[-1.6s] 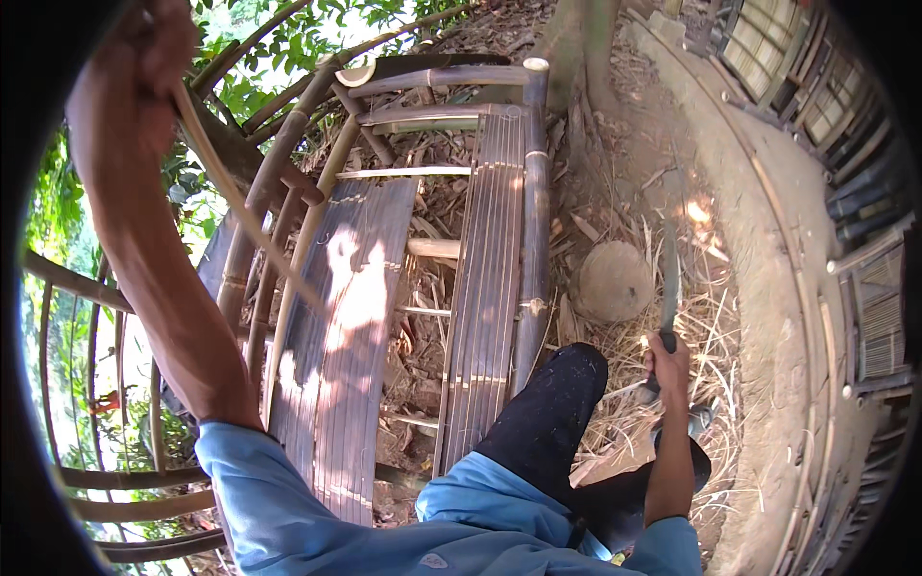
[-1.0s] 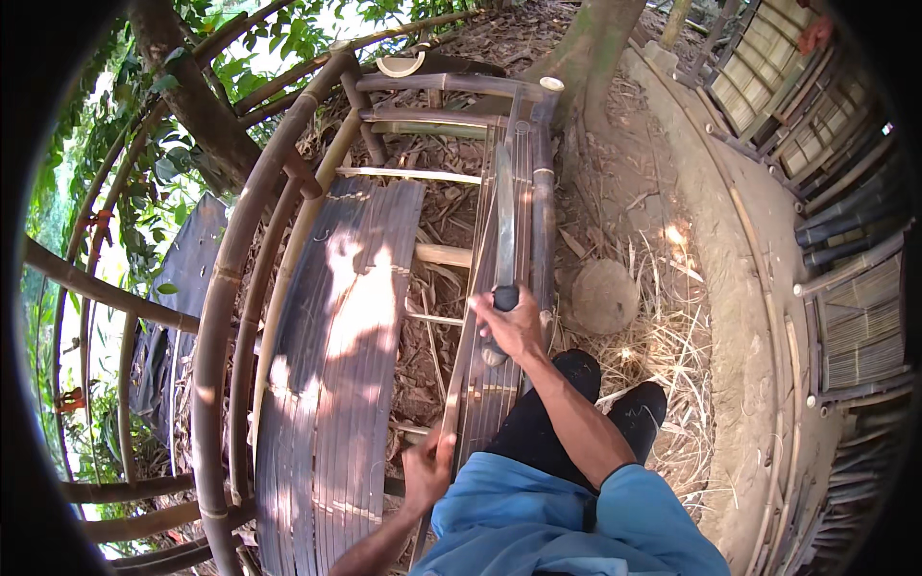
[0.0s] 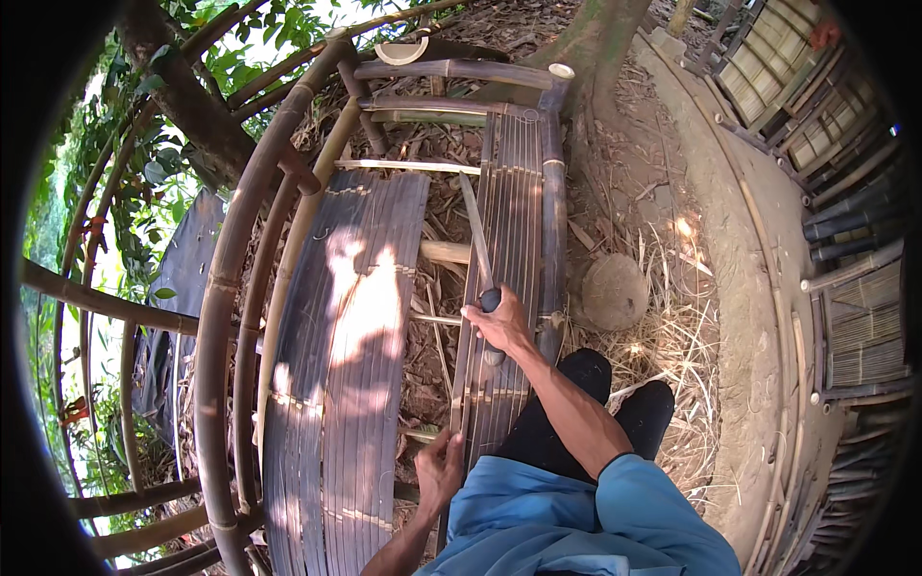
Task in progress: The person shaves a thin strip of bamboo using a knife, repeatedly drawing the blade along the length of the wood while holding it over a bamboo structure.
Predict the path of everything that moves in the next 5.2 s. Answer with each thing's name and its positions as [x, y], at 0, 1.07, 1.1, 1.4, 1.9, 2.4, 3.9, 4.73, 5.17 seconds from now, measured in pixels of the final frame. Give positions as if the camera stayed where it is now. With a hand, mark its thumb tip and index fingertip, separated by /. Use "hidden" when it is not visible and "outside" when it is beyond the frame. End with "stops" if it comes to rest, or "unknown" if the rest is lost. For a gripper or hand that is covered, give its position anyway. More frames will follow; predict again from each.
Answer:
long knife with black handle: [480, 256] [449, 363] [449, 360] [469, 315] [462, 330] [467, 293] [739, 369] [670, 425] [656, 392]
thin bamboo strip: [464, 337] [450, 354] [450, 354] [450, 354] [450, 354] [450, 354] hidden hidden hidden
thin bamboo strip: [403, 336] [403, 336] [403, 336] [422, 349] [415, 374] [390, 361] [485, 350] [516, 332] [534, 379]
left hand: [455, 436]/[459, 444] [383, 480]/[376, 471] [383, 479]/[375, 469] [387, 481]/[378, 463] [365, 489]/[362, 483] [369, 500]/[364, 494] outside [136, 378]/[240, 378] unknown
right hand: [466, 309]/[481, 301] [506, 369]/[508, 353] [506, 368]/[509, 352] [519, 351]/[528, 336] [497, 366]/[492, 333] [497, 320]/[487, 296] [711, 350]/[709, 359] [661, 431]/[677, 418] [635, 443]/[656, 418]

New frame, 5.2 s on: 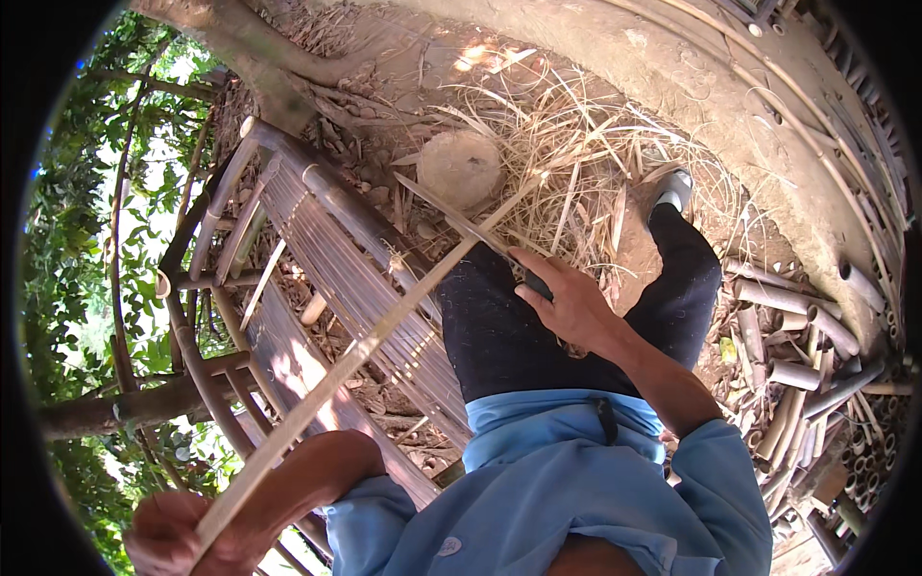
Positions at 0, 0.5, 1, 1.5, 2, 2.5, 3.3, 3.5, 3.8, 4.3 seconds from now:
long knife with black handle: [483, 235] [465, 226] [442, 281] [438, 355] [460, 244] [464, 309] [540, 201] [521, 189] [480, 193] [391, 243]
thin bamboo strip: [360, 350] [342, 348] [413, 376] [428, 352] [428, 334] [427, 338] [455, 211] [465, 170] [370, 245] [396, 221]
right hand: [522, 292]/[517, 251] [518, 290]/[515, 246] [510, 357]/[529, 321] [500, 377]/[527, 356] [516, 332]/[533, 295] [515, 354]/[530, 336] [550, 212]/[557, 207] [542, 212]/[552, 209] [518, 221]/[532, 211] [470, 252]/[483, 233]

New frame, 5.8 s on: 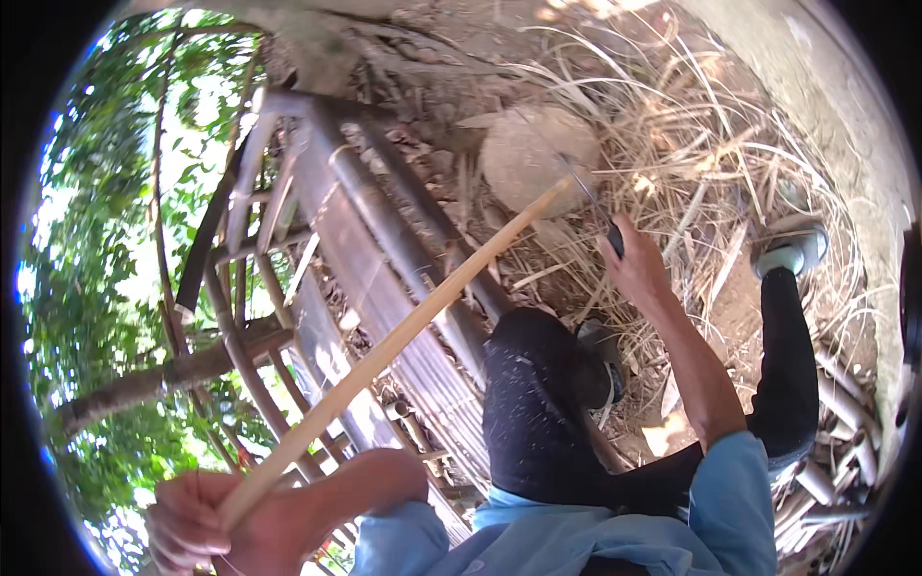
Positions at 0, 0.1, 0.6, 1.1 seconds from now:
long knife with black handle: [595, 206] [565, 203] [397, 378] [452, 282]
thin bamboo strip: [386, 353] [333, 383] [336, 475] [344, 409]
left hand: outside/[200, 564] [167, 574]/[189, 563] outside/[250, 563] [210, 568]/[232, 539]
right hand: [601, 240]/[614, 226] [588, 268]/[603, 250] [476, 433]/[487, 419] [521, 346]/[525, 331]

